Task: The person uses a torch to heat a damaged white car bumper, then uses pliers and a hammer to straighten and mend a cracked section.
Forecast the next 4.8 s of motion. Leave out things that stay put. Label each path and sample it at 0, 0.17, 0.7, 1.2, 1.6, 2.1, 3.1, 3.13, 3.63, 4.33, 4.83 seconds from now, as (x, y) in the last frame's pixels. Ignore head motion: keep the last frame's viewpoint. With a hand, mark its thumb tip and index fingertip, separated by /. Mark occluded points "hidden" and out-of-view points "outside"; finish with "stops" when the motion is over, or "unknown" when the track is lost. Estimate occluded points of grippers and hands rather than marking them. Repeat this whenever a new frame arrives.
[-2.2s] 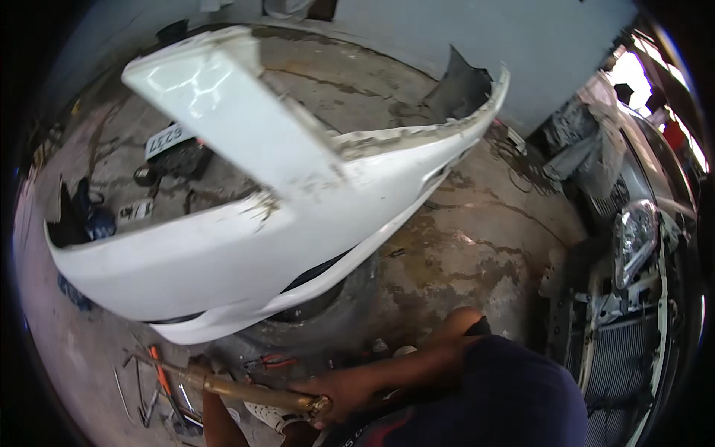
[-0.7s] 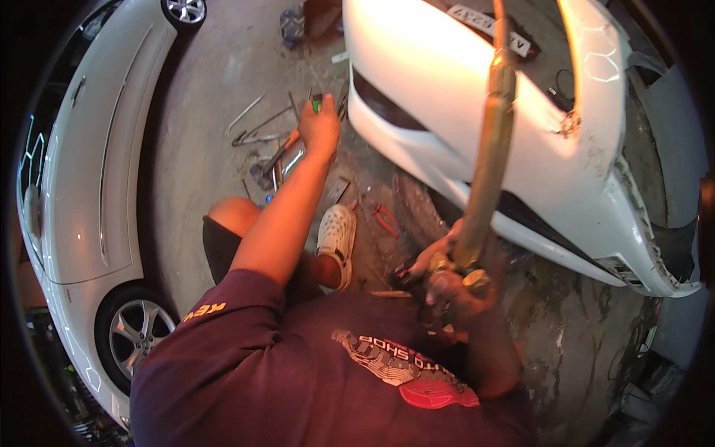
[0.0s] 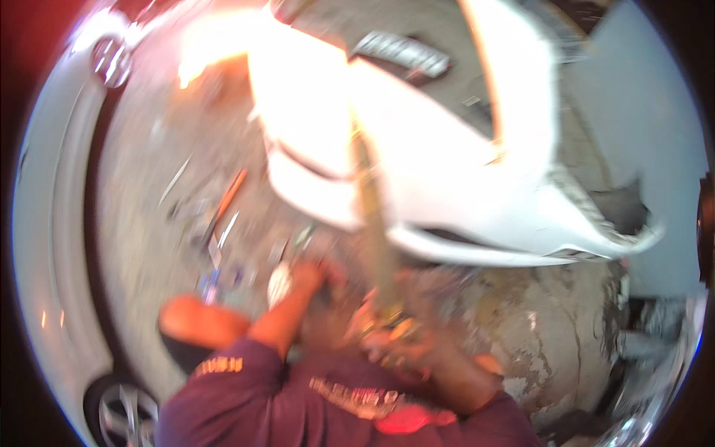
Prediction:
brass gas torch: (374, 229) (345, 199) (404, 151) (428, 176) (450, 181) (420, 207) (419, 207) (420, 207) (458, 192) (651, 240) (641, 244)
thin bent metal wire: hidden hidden hidden (265, 116) (272, 58) (306, 33) (333, 29) (334, 30) (328, 38) (377, 75) (401, 95)
left hand: (321, 267)/(312, 262) (329, 276)/(319, 271) (172, 143)/(171, 151) (206, 73)/(227, 68) (242, 28)/(261, 21) (297, 17)/(289, 12) outside outside outside (417, 136)/(429, 132) (441, 157)/(450, 151)
right hand: (368, 343)/(368, 300) (351, 325)/(351, 291) (390, 325)/(397, 290) (411, 311)/(417, 303) (427, 327)/(430, 320) (410, 365)/(417, 352) (410, 372)/(419, 361) (410, 371)/(419, 361) (440, 370)/(444, 355) (611, 343)/(597, 333) (613, 340)/(598, 327)

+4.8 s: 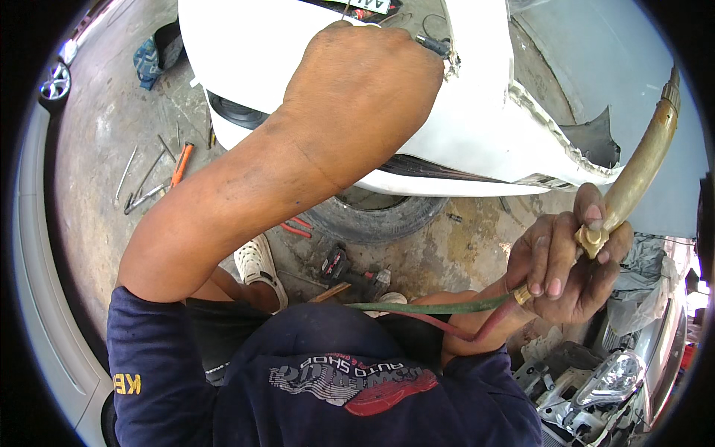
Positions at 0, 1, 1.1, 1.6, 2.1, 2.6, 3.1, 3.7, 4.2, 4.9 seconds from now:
brass gas torch: (641, 168) (640, 174) (640, 171) (635, 171) (634, 169) (636, 173) (639, 178) (637, 182) (637, 177) (636, 169)
thin bent metal wire: (347, 11) (358, 11) (361, 11) (360, 15) (360, 15) (360, 14) (364, 10) (366, 9) (368, 13) (369, 18)
right hand: (620, 273)/(601, 257) (618, 264)/(602, 252) (617, 263)/(601, 251) (614, 257)/(601, 247) (612, 256)/(597, 249) (614, 259)/(598, 251) (613, 261)/(598, 255) (609, 267)/(597, 256) (607, 265)/(594, 250) (608, 256)/(596, 244)

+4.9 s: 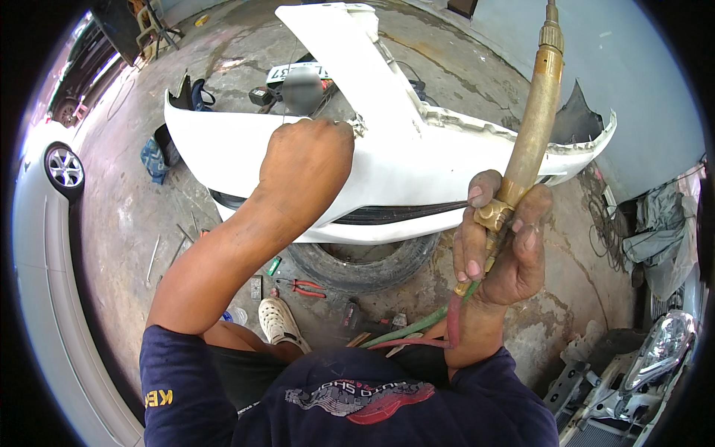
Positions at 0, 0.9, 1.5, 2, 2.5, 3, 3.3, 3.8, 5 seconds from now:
brass gas torch: (535, 125) (534, 111) (378, 123) (368, 125) (362, 131) (362, 130) (411, 110) (521, 114) (505, 122)
thin bent metal wire: (286, 113) (263, 92) (256, 3) (258, 5) (258, 4) (254, 6) outside (275, 140) (301, 123)
left hand: (329, 144)/(330, 146) (250, 123)/(255, 103) outside outside outside outside (190, 23)/(191, 11) (286, 181)/(301, 151) (318, 164)/(323, 158)
right hand: (538, 230)/(526, 223) (532, 229)/(514, 222) (406, 284)/(406, 276) (400, 288)/(401, 284) (395, 299)/(399, 293) (392, 300)/(396, 290) (435, 289)/(423, 273) (536, 234)/(515, 225) (522, 229)/(508, 230)

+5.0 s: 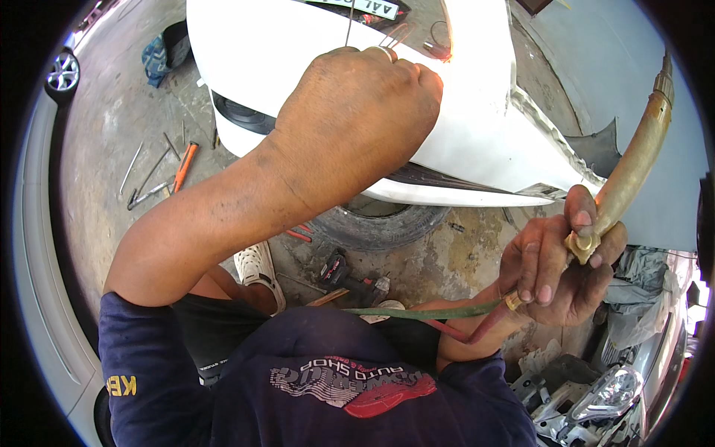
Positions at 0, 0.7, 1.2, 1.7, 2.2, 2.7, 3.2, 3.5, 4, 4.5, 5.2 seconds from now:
thin bent metal wire: (389, 39) (394, 34) (392, 35) (393, 40) (397, 42) (405, 39) (381, 48) (367, 49) (382, 43) (381, 41) (390, 34)
left hand: (392, 96)/(401, 91) (390, 93)/(399, 90) (396, 89)/(405, 85) (402, 89)/(408, 86) (405, 93)/(413, 87) (404, 95)/(413, 86) (368, 105)/(401, 77) (360, 108)/(392, 79) (386, 105)/(400, 87) (398, 98)/(401, 92) (408, 93)/(405, 91)

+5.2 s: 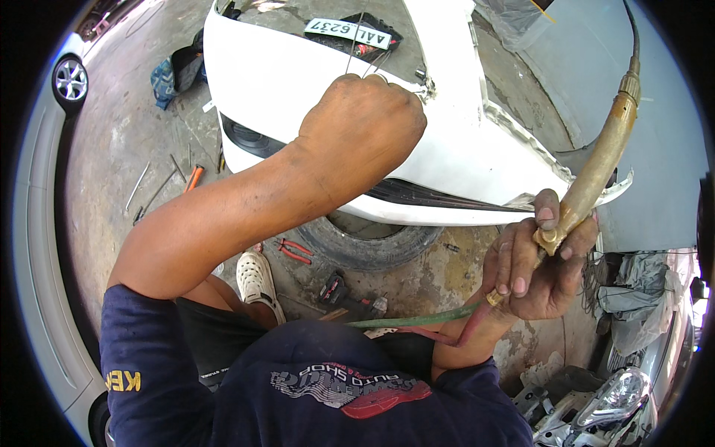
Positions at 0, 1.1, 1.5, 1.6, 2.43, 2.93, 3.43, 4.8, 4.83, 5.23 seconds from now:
brass gas torch: (602, 160) (598, 149) (595, 146) (586, 141) (445, 110) (445, 114) (441, 114) (592, 143) (590, 141) (595, 152)
thin bent metal wire: (373, 66) (374, 65) (328, 28) (311, 16) outside outside outside (242, 46) (272, 57) (348, 70)
left hand: (390, 117)/(387, 115) (396, 120)/(396, 114) (301, 68)/(327, 40) (273, 37)/(287, 13) outside outside outside (210, 73)/(231, 40) (234, 80)/(255, 46) (340, 110)/(368, 88)
right hand: (589, 265)/(572, 250) (585, 255)/(567, 243) (580, 249)/(562, 238) (568, 250)/(550, 238) (449, 305)/(433, 287) (443, 304)/(435, 298) (441, 307)/(435, 298) (583, 256)/(564, 244) (583, 258)/(563, 245) (583, 261)/(566, 255)

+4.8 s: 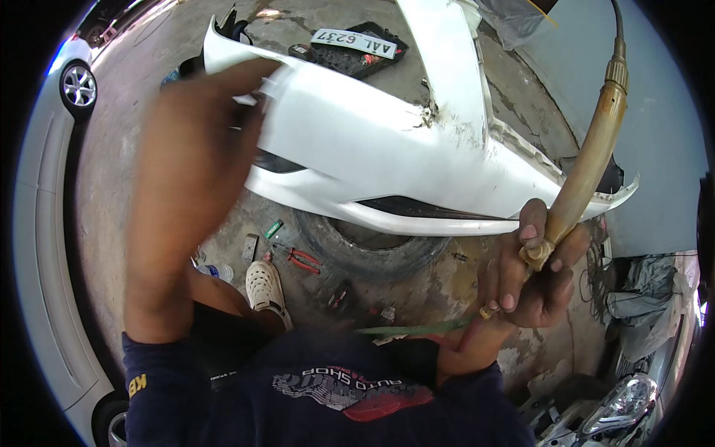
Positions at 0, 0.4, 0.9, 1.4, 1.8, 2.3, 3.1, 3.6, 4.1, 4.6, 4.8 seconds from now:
brass gas torch: (590, 162) (594, 173) (593, 180) (584, 171) (583, 165) (580, 169) (591, 169) (592, 173) (589, 179) (590, 183) (591, 186)
thin bent metal wire: (279, 84) (354, 91) (373, 95) (380, 95) (381, 97) (387, 94) (389, 93) (392, 93) stops
left hand: (244, 106)/(262, 72) (347, 131)/(373, 109) (372, 135)/(383, 113) (372, 135)/(380, 114) (372, 133)/(376, 117) (375, 132)/(376, 117) (375, 129)/(372, 117) (374, 129)/(370, 122) stops
right hand: (578, 278)/(561, 264) (578, 281)/(562, 274) (577, 290)/(560, 282) (572, 282)/(553, 279) (574, 276)/(557, 270) (570, 278)/(552, 274) (578, 279)/(561, 271) (577, 287)/(561, 277) (570, 289)/(554, 285) stops

